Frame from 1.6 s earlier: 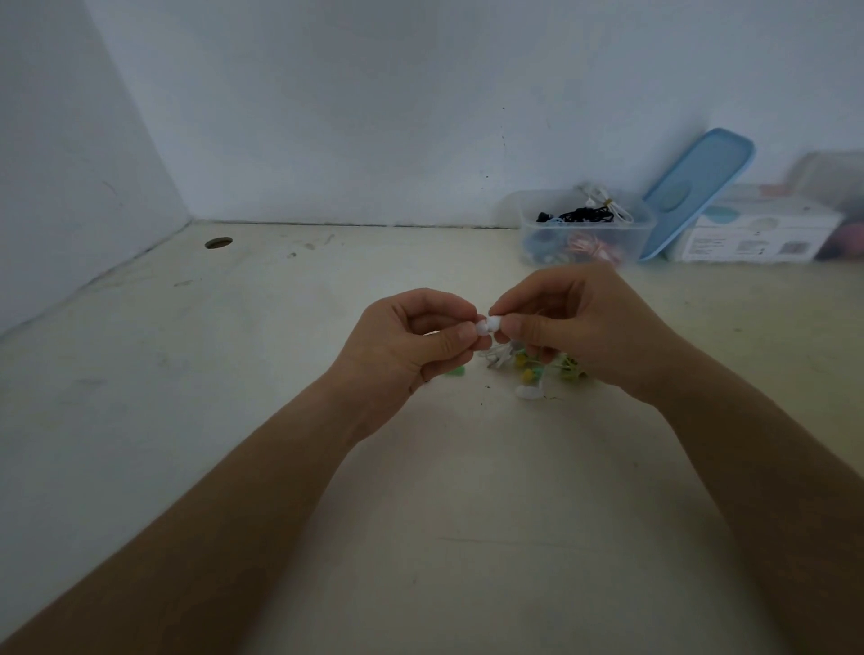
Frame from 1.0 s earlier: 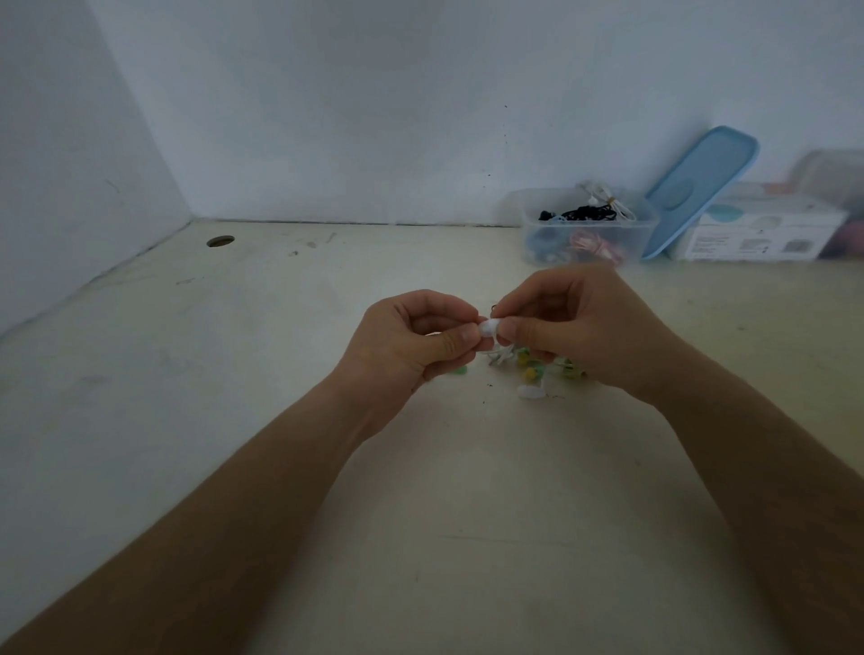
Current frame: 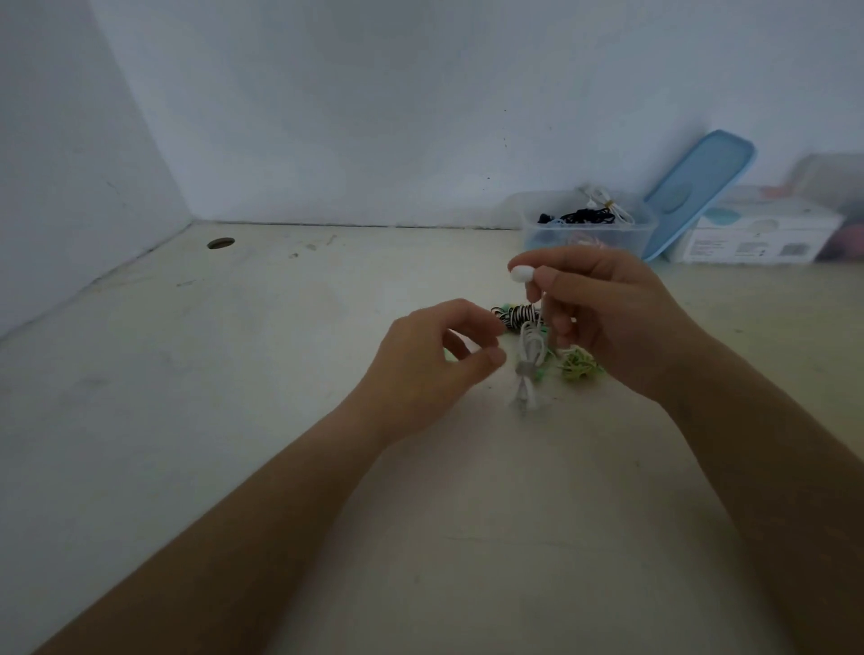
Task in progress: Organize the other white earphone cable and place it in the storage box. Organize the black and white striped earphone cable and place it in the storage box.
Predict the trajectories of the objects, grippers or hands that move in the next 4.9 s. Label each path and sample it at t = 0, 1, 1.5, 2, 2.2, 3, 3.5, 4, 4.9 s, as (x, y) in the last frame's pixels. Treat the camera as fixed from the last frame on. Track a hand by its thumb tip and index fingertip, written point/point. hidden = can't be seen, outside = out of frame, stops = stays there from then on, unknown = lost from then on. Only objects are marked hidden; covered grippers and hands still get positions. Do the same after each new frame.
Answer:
white earphone cable bundle: (528, 358) (495, 297) (586, 226) (569, 170) (568, 193) (576, 199) (575, 196) (576, 194) hidden
white earphone cable bundle: hidden hidden (589, 326) (589, 326) (589, 326) (589, 326) (589, 326) (589, 326) (569, 229)
left hand: (502, 349)/(500, 332) (517, 288)/(511, 272) (602, 214)/(599, 197) (570, 152)/(555, 152) (561, 184)/(548, 178) (548, 205)/(562, 204) (548, 202)/(562, 189) (536, 267)/(547, 264) (552, 299)/(542, 250)
right hand: (524, 283)/(510, 270) (547, 279)/(548, 256) (608, 234)/(579, 228) (621, 153)/(610, 162) (617, 159)/(608, 175) (609, 206)/(583, 214) (604, 197)/(600, 218) (625, 259)/(604, 259) (589, 244)/(582, 226)

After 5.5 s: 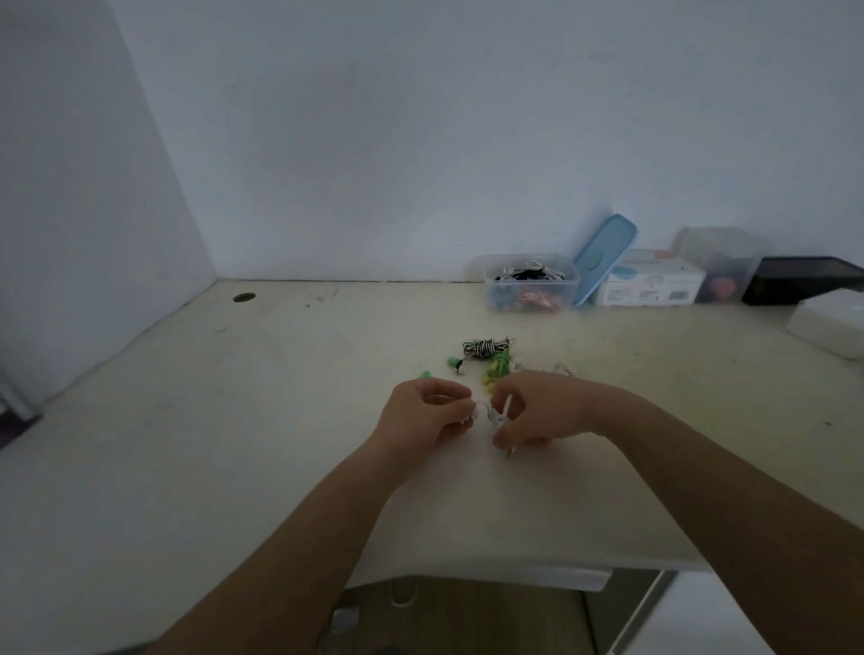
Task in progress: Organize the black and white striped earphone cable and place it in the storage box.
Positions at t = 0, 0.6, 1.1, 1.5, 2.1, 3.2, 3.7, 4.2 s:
white earphone cable bundle: (497, 419) (510, 430) (502, 358) (508, 366) (504, 376) stops
left hand: (472, 409)/(470, 401) (470, 377)/(462, 377) (385, 333)/(397, 324) (396, 356)/(407, 351) (426, 355)/(418, 358) (441, 336)/(451, 330) (449, 344)/(458, 333) (451, 346)/(460, 334)
right hand: (492, 442)/(493, 413) (477, 404)/(473, 400) (476, 328)/(464, 334) (468, 345)/(454, 355) (468, 349)/(450, 358) (471, 338)/(466, 334) (467, 339)/(463, 334) (469, 345)/(464, 340)

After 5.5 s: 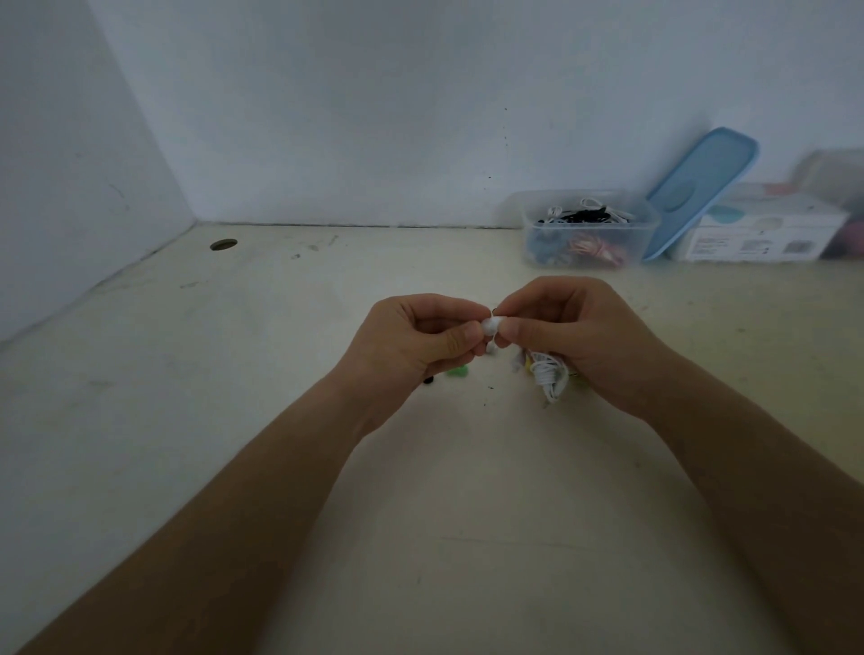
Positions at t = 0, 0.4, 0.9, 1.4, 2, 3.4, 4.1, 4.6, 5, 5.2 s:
white earphone cable bundle: (545, 373) (548, 357) (516, 347) (543, 364) (552, 371) (534, 372) stops
translucent white ear tip: (486, 327) (500, 301) (507, 289) hidden hidden hidden hidden hidden hidden hidden
translucent white ear tip: hidden hidden hidden hidden hidden (448, 307) (472, 314) (475, 325) stops
left hand: (481, 332)/(490, 317) (481, 314)/(492, 307) (488, 324)/(476, 314) (484, 320)/(481, 308) (413, 341)/(422, 340) (440, 313)/(453, 306) (462, 326)/(472, 309) (466, 332)/(476, 317) stops
right hand: (503, 328)/(494, 322) (517, 307)/(509, 299) (516, 303)/(519, 285) (495, 303)/(489, 309) (495, 313)/(501, 316) (487, 327)/(482, 322) (497, 314)/(482, 312) (492, 321)/(481, 319) stops

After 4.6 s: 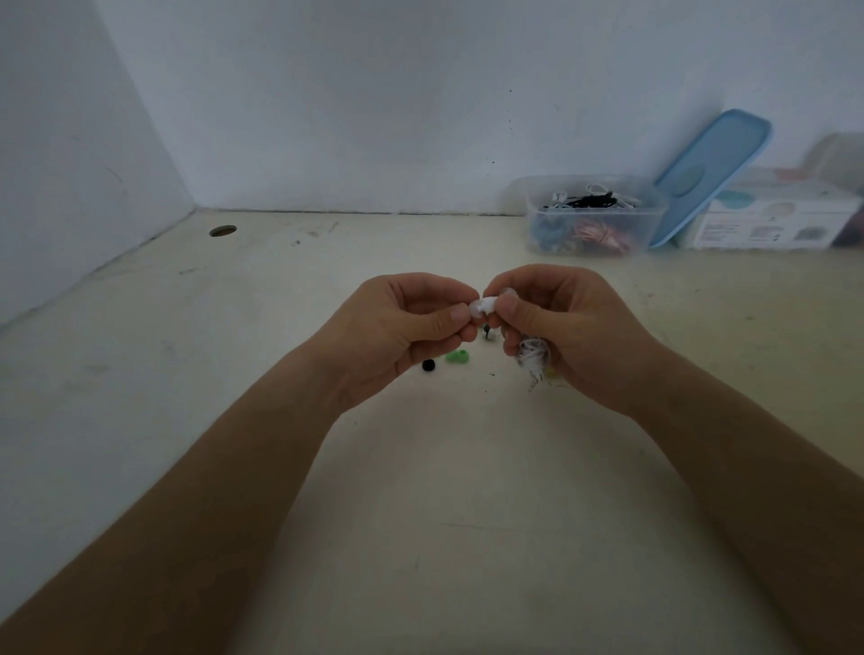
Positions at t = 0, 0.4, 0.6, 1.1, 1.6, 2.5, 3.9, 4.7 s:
white earphone cable bundle: (533, 355) (534, 356) (534, 356) (533, 356) (535, 351) (577, 197) (576, 175) hidden
black and white striped earphone cable: hidden hidden hidden hidden hidden (532, 302) (532, 302) (546, 264)
left hand: (467, 316)/(477, 300) (470, 319)/(479, 301) (471, 318)/(480, 300) (471, 316)/(476, 300) (484, 301)/(483, 285) (571, 219)/(565, 193) (521, 252)/(555, 244) (544, 265)/(532, 241)
right hand: (494, 303)/(482, 302) (496, 304)/(486, 307) (497, 303)/(486, 304) (492, 300)/(489, 300) (503, 294)/(489, 293) (606, 182)/(608, 177) (610, 249)/(596, 242) (548, 260)/(543, 248)

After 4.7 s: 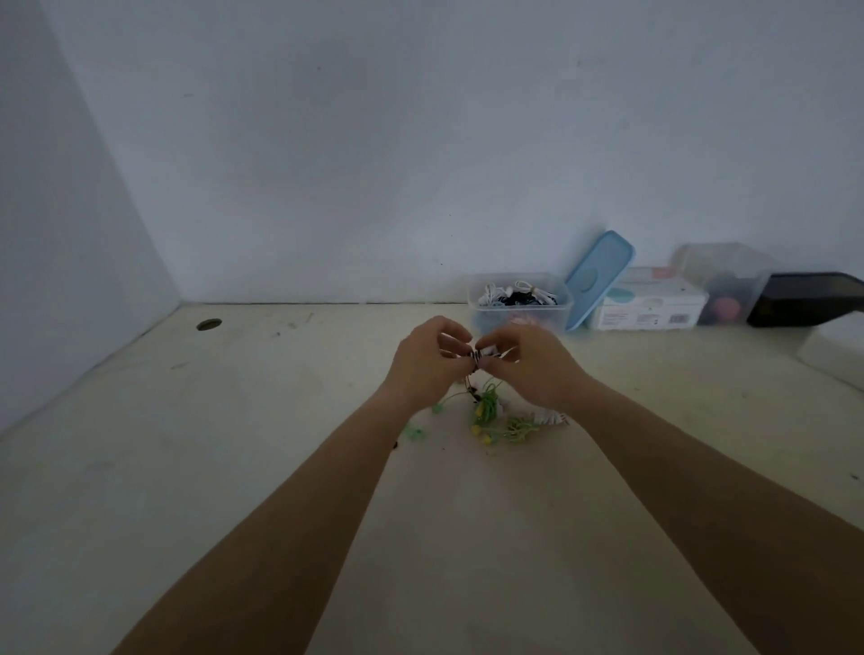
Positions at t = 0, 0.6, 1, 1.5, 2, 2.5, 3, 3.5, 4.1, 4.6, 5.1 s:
black and white striped earphone cable: (478, 359) (478, 338) (487, 449) (495, 489) (487, 471) (471, 425) (465, 446) (465, 460) (450, 445) stops
black ear tip: (390, 444) (390, 444) (390, 444) (390, 444) (390, 444) (390, 444) (396, 428) (401, 412) (423, 389) (425, 398) (426, 409)
left hand: (475, 361)/(466, 342) (449, 353)/(463, 350) (449, 462)/(455, 435) (454, 489)/(455, 462) (441, 471)/(430, 448) (389, 436)/(383, 423) (389, 434)/(394, 435) (397, 410)/(399, 409) (417, 400)/(423, 382) (419, 407)/(424, 389) (419, 417)/(425, 403)
right hand: (479, 357)/(475, 347) (492, 337)/(489, 331) (493, 454)/(487, 431) (446, 471)/(452, 459) (452, 432)/(449, 429) (446, 375)/(437, 373) (434, 404)/(427, 400) (426, 425)/(424, 418) (438, 397)/(437, 391) (440, 402)/(436, 393) (439, 408)/(432, 399)

